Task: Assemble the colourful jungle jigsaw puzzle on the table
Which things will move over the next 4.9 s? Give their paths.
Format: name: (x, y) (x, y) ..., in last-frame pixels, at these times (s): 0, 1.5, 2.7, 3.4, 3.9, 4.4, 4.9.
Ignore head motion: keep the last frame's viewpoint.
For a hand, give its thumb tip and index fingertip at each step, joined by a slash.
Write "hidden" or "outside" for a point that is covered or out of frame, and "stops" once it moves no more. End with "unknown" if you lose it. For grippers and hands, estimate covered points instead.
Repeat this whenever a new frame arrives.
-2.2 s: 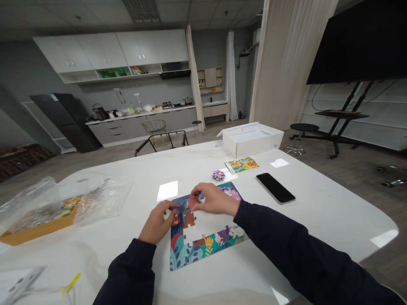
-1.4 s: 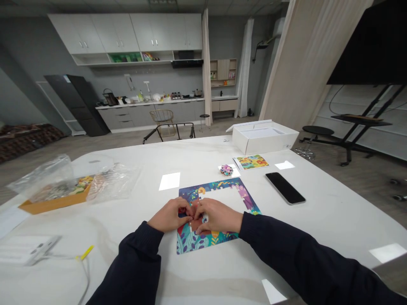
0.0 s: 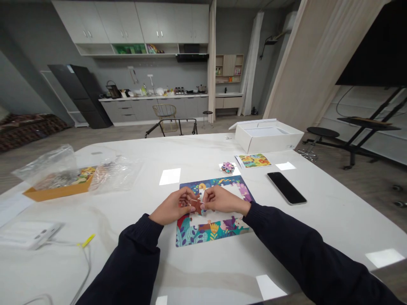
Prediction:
pink flower puzzle piece: (228, 166) (228, 166) (230, 164) (237, 185) (230, 200) (235, 194) (239, 191)
left hand: (198, 208)/(194, 201) (196, 213)/(194, 207) (191, 198)/(191, 197) (193, 198)/(192, 199) (209, 202)/(209, 199) (230, 199)/(234, 193) (232, 195)/(236, 187)
right hand: (201, 209)/(205, 208) (203, 231)/(195, 207) (231, 168)/(231, 162) (233, 190)/(236, 180) (244, 192)/(240, 183) stops

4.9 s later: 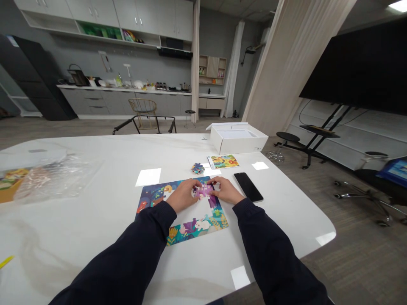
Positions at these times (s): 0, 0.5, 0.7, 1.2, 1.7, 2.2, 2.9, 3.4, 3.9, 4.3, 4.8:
pink flower puzzle piece: (203, 192) (201, 197) (204, 196) (203, 195) (202, 197) (193, 192) (203, 189) (206, 189) (201, 189) stops
left hand: (197, 197)/(201, 189) (201, 204)/(207, 203) (201, 204)/(208, 204) (199, 204)/(202, 193) (195, 201)/(198, 194) (190, 196)/(191, 187) (198, 193)/(200, 192) (196, 193)/(204, 193) (184, 194)/(190, 184) (140, 193)/(142, 189) (142, 192)/(145, 190)
right hand: (211, 193)/(208, 185) (213, 192)/(207, 185) (213, 192)/(207, 185) (212, 192)/(207, 185) (211, 195)/(207, 185) (211, 195)/(207, 185) (210, 195)/(207, 185) (210, 195)/(207, 185) (211, 195)/(207, 186) (208, 177)/(207, 167) (199, 170)/(199, 164)

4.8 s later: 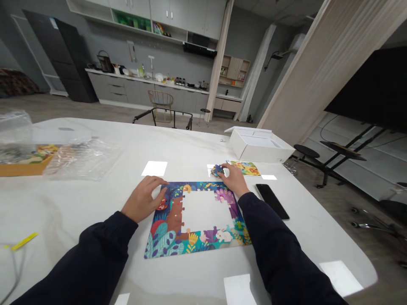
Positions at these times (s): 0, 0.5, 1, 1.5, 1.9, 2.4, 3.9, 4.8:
dark blue puzzle piece: (218, 169) (195, 192) (193, 203) (190, 197) stops
blue multicoloured puzzle piece: hidden (216, 172) (216, 172) (216, 172) (216, 172) (216, 172) (201, 195) (201, 195)
left hand: (165, 189)/(168, 187) (169, 194)/(173, 192) (170, 195)/(174, 193) (170, 195)/(174, 194) (170, 195)/(175, 194) (179, 207)/(184, 200) (178, 201)/(184, 198) (178, 201)/(184, 199)
right hand: (220, 173)/(220, 167) (194, 197)/(197, 186) (197, 208)/(191, 198) (191, 200)/(187, 194) (191, 201)/(185, 196) (191, 201)/(186, 196) (205, 200)/(200, 195) (218, 175)/(218, 167)

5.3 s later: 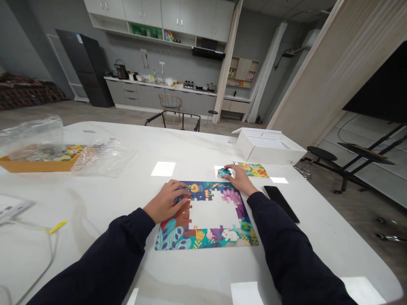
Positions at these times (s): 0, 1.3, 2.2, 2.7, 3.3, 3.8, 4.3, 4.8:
teal and white puzzle piece: (224, 172) (216, 210) (217, 209) (218, 214) (217, 214) (219, 198) (242, 197) (230, 208)
right hand: (226, 175)/(225, 168) (223, 213)/(218, 197) (218, 217)/(220, 201) (218, 217)/(216, 201) (224, 218)/(216, 204) (222, 202)/(221, 193) (244, 203)/(244, 192) (234, 214)/(230, 201)

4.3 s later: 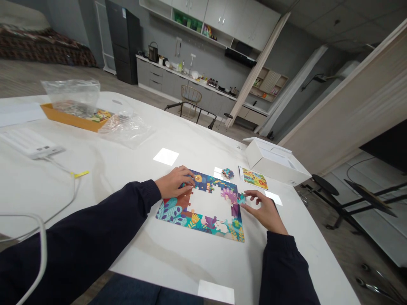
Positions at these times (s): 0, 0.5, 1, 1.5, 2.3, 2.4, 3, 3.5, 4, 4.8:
teal and white puzzle piece: (241, 198) (227, 205) (226, 204) (219, 191) (219, 189) (219, 189) (217, 204) stops
blue and turquoise puzzle piece: (228, 173) (228, 173) (228, 173) (228, 173) (228, 173) (228, 173) (228, 173) (228, 173) (228, 173) (214, 187)
left hand: (191, 187)/(195, 187) (192, 187)/(195, 188) (192, 187)/(195, 188) (192, 187)/(194, 188) (191, 187)/(194, 188) (191, 188)/(194, 188) (192, 188)/(194, 188) (192, 187)/(195, 188) (192, 187)/(196, 188) (201, 191)/(205, 182)
right hand: (241, 204)/(243, 195) (229, 211)/(229, 199) (229, 209)/(229, 199) (218, 195)/(218, 189) (218, 194)/(217, 188) (218, 194)/(218, 187) (218, 210)/(219, 200) (232, 179)/(232, 172) (230, 175)/(231, 171) (217, 196)/(219, 185)

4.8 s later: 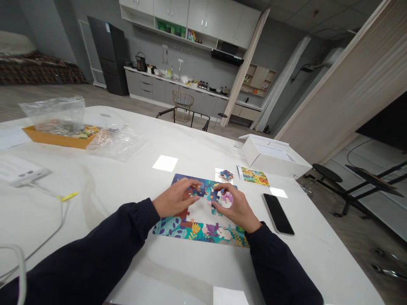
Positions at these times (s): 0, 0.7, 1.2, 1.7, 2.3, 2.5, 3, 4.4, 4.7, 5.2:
navy patterned puzzle piece: (226, 175) (226, 175) (226, 175) (226, 175) (226, 175) (226, 175) (226, 174) hidden hidden (211, 205)
left hand: (198, 197)/(202, 188) (208, 197)/(200, 195) (197, 188)/(193, 183) (196, 189)/(194, 185) (194, 192)/(196, 191) (193, 193)/(196, 192) (192, 190)/(196, 190) (206, 230)/(216, 219) (206, 232)/(216, 218) (206, 213)/(208, 210)
right hand: (215, 201)/(216, 189) (207, 203)/(207, 188) (219, 197)/(218, 184) (216, 197)/(213, 193) (217, 198)/(213, 195) (225, 187)/(224, 180) (226, 177)/(228, 173) (233, 195)/(233, 187) (228, 200)/(228, 191) (213, 214)/(213, 201)

